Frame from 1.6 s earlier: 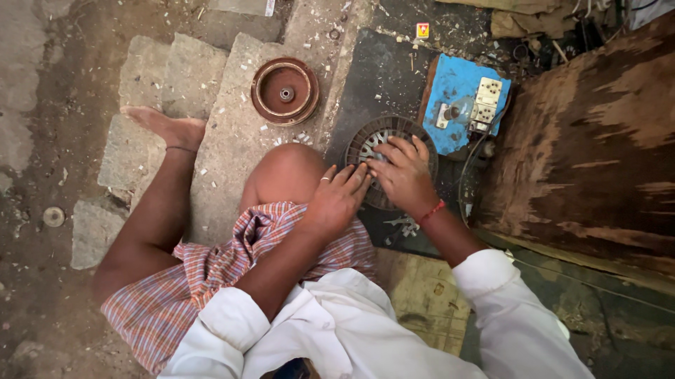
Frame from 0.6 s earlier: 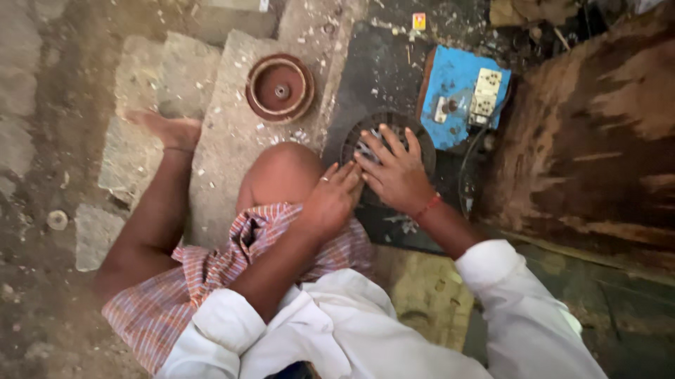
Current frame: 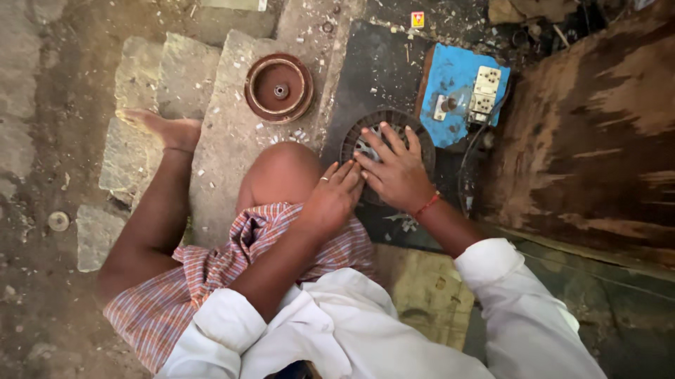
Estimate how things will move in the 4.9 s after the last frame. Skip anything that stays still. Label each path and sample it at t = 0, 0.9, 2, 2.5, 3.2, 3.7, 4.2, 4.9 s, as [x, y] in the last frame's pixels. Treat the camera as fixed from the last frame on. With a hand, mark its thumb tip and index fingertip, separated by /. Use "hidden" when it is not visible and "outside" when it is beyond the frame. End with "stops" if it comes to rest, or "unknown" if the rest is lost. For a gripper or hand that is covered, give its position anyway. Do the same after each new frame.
left hand: [354, 195]/[361, 174] [351, 198]/[360, 175] [353, 196]/[361, 171] [352, 197]/[361, 172] [351, 200]/[361, 173] [351, 198]/[363, 173] [360, 197]/[363, 174] [370, 190]/[347, 143]
right hand: [369, 175]/[362, 157] [368, 178]/[359, 157] [369, 183]/[365, 162] [377, 179]/[367, 162] [366, 174]/[364, 164] [365, 164]/[366, 161] [366, 165]/[363, 160] [392, 155]/[393, 150]

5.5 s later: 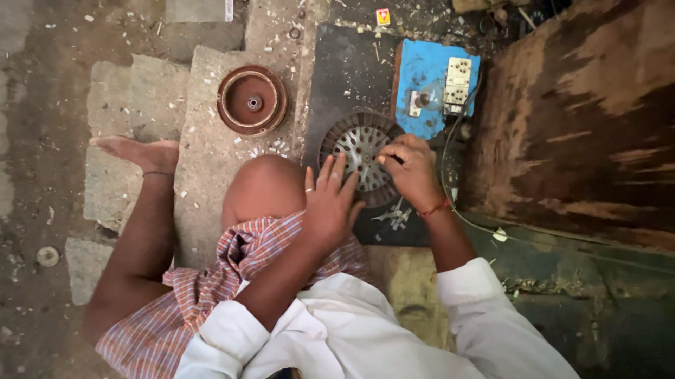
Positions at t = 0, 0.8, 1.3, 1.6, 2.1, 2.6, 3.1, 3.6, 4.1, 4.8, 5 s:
left hand: [360, 206]/[355, 172] [361, 203]/[359, 172] [353, 200]/[361, 173] [347, 198]/[359, 172] [344, 199]/[357, 172] stops
right hand: [382, 158]/[382, 154] [379, 172]/[372, 153] [378, 170]/[368, 147] [384, 178]/[369, 150] [379, 172]/[362, 146] [386, 171]/[363, 147] [382, 168]/[360, 147] [386, 173]/[364, 150] [379, 167]/[361, 143] [380, 165]/[358, 142] [391, 170]/[367, 150]

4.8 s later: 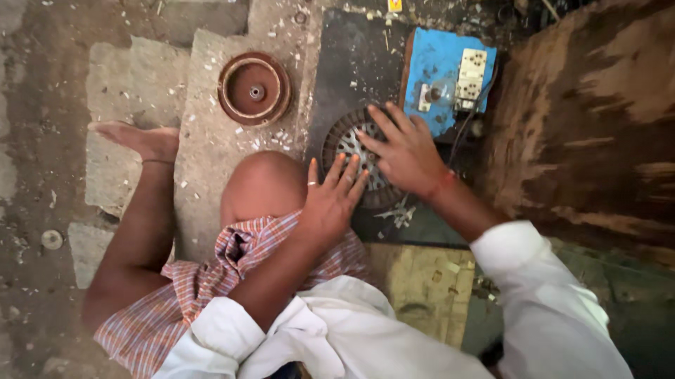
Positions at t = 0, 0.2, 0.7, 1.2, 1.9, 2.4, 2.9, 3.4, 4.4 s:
right hand: [385, 161]/[364, 137] [397, 167]/[372, 145] [387, 164]/[364, 141] [395, 156]/[365, 140] [388, 159]/[361, 143] [367, 171]/[364, 141] [364, 177]/[361, 149] [358, 164]/[358, 138] [346, 159]/[367, 138]

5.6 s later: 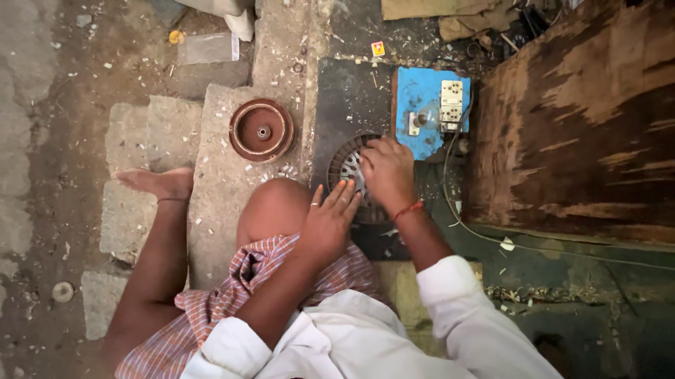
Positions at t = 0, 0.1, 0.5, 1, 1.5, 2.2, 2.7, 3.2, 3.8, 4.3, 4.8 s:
right hand: [361, 158]/[362, 152] [361, 153]/[363, 151] [357, 148]/[362, 144] [371, 153]/[372, 150] [370, 161]/[371, 157] [382, 183]/[371, 163] [380, 183]/[367, 158] [383, 192]/[367, 166] [382, 182]/[369, 157] [382, 180]/[365, 156] [380, 178]/[363, 152]

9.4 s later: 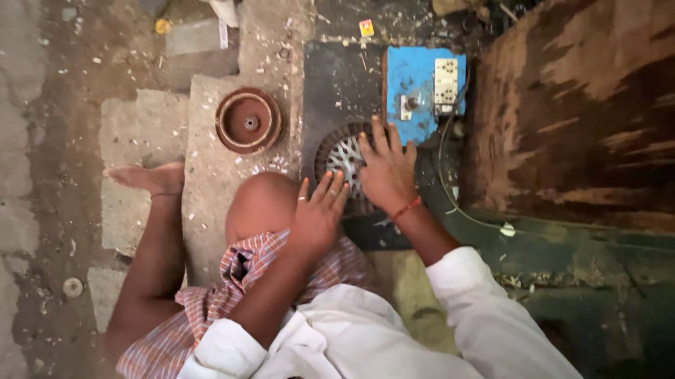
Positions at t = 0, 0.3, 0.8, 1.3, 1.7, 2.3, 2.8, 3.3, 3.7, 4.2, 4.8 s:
right hand: [366, 171]/[363, 139] [365, 169]/[363, 137] [366, 174]/[361, 140] [364, 171]/[360, 138] [370, 173]/[357, 147] [370, 170]/[356, 142] [372, 174]/[356, 149] [375, 165]/[357, 145] [376, 173]/[358, 153] [386, 176]/[368, 157] [383, 180]/[367, 158]

